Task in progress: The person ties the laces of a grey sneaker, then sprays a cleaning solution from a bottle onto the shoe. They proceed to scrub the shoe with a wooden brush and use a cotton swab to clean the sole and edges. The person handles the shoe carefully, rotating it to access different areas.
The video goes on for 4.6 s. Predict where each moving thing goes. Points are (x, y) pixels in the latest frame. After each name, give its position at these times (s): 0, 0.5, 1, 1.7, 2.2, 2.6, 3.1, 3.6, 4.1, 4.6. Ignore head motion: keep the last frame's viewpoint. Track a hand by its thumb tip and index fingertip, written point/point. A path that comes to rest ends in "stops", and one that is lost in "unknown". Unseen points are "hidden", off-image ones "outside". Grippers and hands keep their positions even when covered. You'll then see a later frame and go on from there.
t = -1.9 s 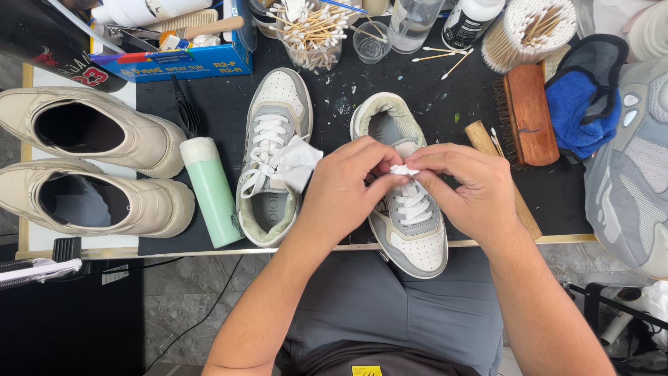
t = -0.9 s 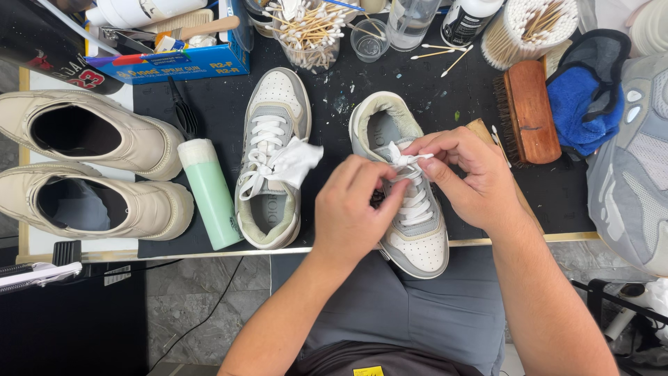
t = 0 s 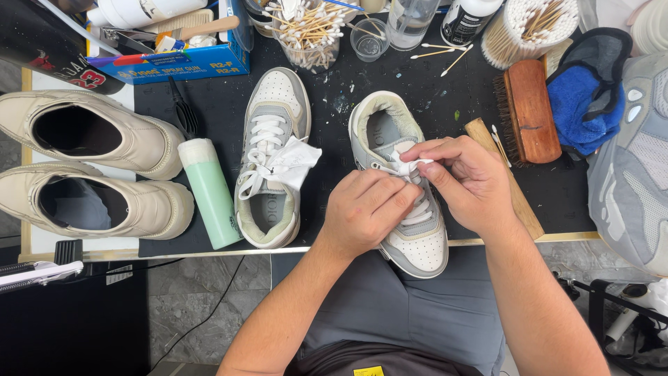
left hand: (414, 201)/(417, 190) (385, 162)/(390, 142) (386, 156)/(379, 154) (399, 169)/(392, 153) (399, 163)/(397, 142) (387, 153)/(389, 132) (407, 153)/(393, 152) (390, 181)/(389, 164) (377, 184)/(368, 158) (356, 206)/(344, 201)
right hand: (425, 165)/(426, 161) (426, 172)/(427, 165) (441, 165)/(441, 161) (426, 185)/(433, 151) (406, 229)/(410, 207) (424, 183)/(432, 173) (411, 183)/(421, 180) (415, 195)/(417, 177) (412, 189)/(417, 169) (407, 188)/(412, 178)

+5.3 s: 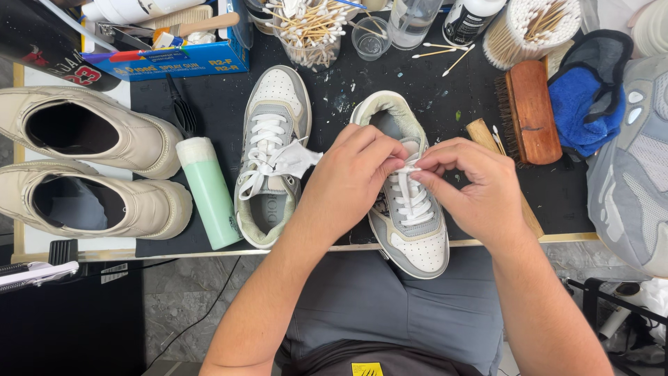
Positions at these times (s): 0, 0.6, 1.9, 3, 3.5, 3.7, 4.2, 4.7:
left hand: (400, 166)/(398, 157) (377, 167)/(375, 164) (396, 179)/(404, 164) (416, 206)/(401, 159) (387, 171)/(389, 147) (371, 166)/(370, 155) (397, 180)/(396, 167) (397, 184)/(389, 180)
right hand: (417, 176)/(425, 166) (433, 166)/(440, 143) (428, 194)/(423, 152) (441, 177)/(448, 143) (413, 170)/(408, 152) (398, 196)/(404, 169) (411, 178)/(410, 175) (422, 160)/(408, 157)

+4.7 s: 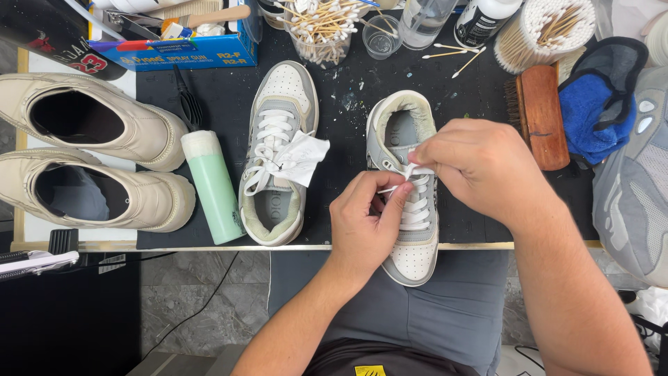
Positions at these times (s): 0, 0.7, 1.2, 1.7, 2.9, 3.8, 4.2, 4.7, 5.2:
grey and white lace-up sneaker: (405, 189) (408, 191) (408, 188) (406, 191) (413, 191) (388, 164) stops
mint green hand air pump with black nozzle: (208, 169) (208, 169) (208, 169) (208, 169) (209, 175) (254, 296) (408, 294) (410, 290) (416, 314)
clear inflatable plastic shoe insert: hidden hidden hidden hidden hidden hidden hidden (62, 165) (40, 199)
left hand: (408, 185)/(400, 181) (424, 189)/(412, 182) (390, 194)/(382, 163) (391, 187)/(403, 153) (224, 204)/(206, 190) (287, 315)/(224, 302) (225, 303)/(215, 296) (72, 182)/(66, 182) (29, 199)/(16, 205)
right hand: (434, 162)/(420, 158) (418, 156)/(403, 151) (429, 195)/(432, 157) (425, 160)/(410, 145) (433, 233)/(451, 175) (346, 318)/(370, 259) (406, 284)/(410, 239) (404, 273)/(402, 251) (420, 277)/(418, 230)

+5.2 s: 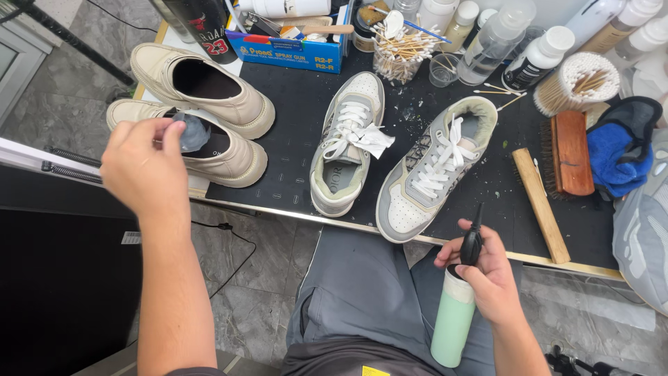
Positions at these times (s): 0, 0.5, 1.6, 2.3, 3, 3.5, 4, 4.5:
mint green hand air pump with black nozzle: (457, 299) (460, 313) (484, 296) (484, 305) (492, 222) (506, 235) (501, 244) (505, 307)
clear inflatable plastic shoe insert: (186, 132) (157, 155) (394, 279) (433, 211) (423, 212) (422, 215) (419, 214) (442, 244)
left hand: (179, 130)/(171, 131) (130, 138)/(125, 138) (399, 255)/(395, 252) (451, 220)/(441, 191) (440, 219)/(436, 188) (441, 222)/(434, 190) (438, 226)/(430, 194) (464, 237)/(453, 218)
right hand: (461, 268)/(463, 224) (465, 260)/(465, 246) (462, 238)/(460, 205) (492, 227)/(480, 222) (464, 204)/(465, 197) (461, 204)/(462, 199) (475, 211)/(473, 204) (464, 272)/(466, 264)

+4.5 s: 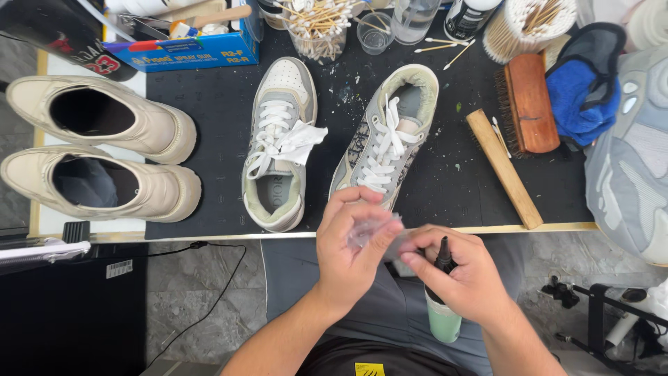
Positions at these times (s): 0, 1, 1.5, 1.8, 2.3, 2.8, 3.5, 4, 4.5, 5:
mint green hand air pump with black nozzle: (443, 298) (443, 324) (470, 348) (450, 340) (455, 340) (454, 332) (462, 341) (457, 337) (480, 334) (467, 315)
clear inflatable plastic shoe insert: (378, 236) (459, 242) (456, 238) (462, 224) (461, 223) (492, 225) (516, 224) (505, 234) (547, 236) (563, 210)
left hand: (396, 228)/(381, 209) (412, 285)/(418, 272) (446, 247)/(440, 234) (450, 235)/(441, 226) (453, 244)/(445, 232) (482, 254)/(462, 222) (507, 267)/(473, 215) (494, 278)/(471, 230) (498, 302)/(483, 246) (486, 348)/(469, 292)
right hand: (407, 259)/(409, 250) (456, 252)/(450, 242) (505, 261)/(491, 253) (451, 270)/(456, 249) (459, 261)/(469, 237) (514, 248)/(504, 228) (514, 246)/(513, 242) (500, 261)/(500, 257) (525, 267)/(519, 245) (528, 217)/(509, 235)

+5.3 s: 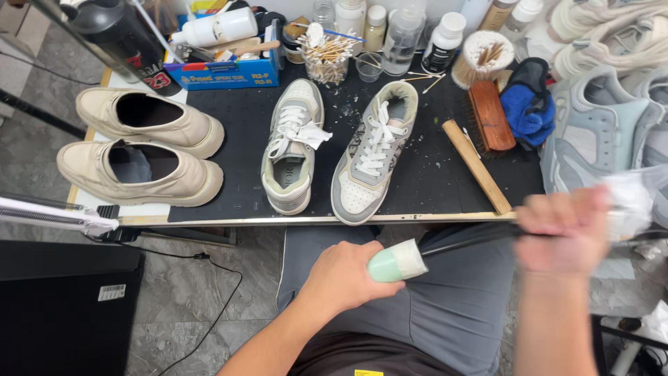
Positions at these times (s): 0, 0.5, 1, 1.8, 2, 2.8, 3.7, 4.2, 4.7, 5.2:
mint green hand air pump with black nozzle: (395, 263) (380, 251) (391, 250) (374, 240) (379, 240) (373, 242) (365, 246) (369, 241) (359, 245) (353, 251)
clear inflatable plastic shoe insert: (624, 205) (566, 183) (515, 189) (545, 181) (507, 179) (461, 197) (484, 206) (497, 198) (470, 188) (463, 177)
left hand: (404, 287)/(384, 263) (402, 276)/(374, 256) (412, 274)/(382, 254) (405, 262)/(374, 243) (406, 262)/(375, 244) (404, 260)/(374, 241) (396, 265)/(369, 243) (397, 254)/(376, 229) (384, 258)/(377, 226) (382, 260)/(367, 229)
right hand: (580, 178)/(557, 224) (504, 174)/(483, 205) (469, 193)/(452, 218) (479, 180)/(462, 205) (467, 185)/(453, 210) (439, 186)/(426, 209) (445, 197)/(428, 218) (443, 200)/(426, 220) (473, 209)/(472, 166) (491, 177)/(460, 159)

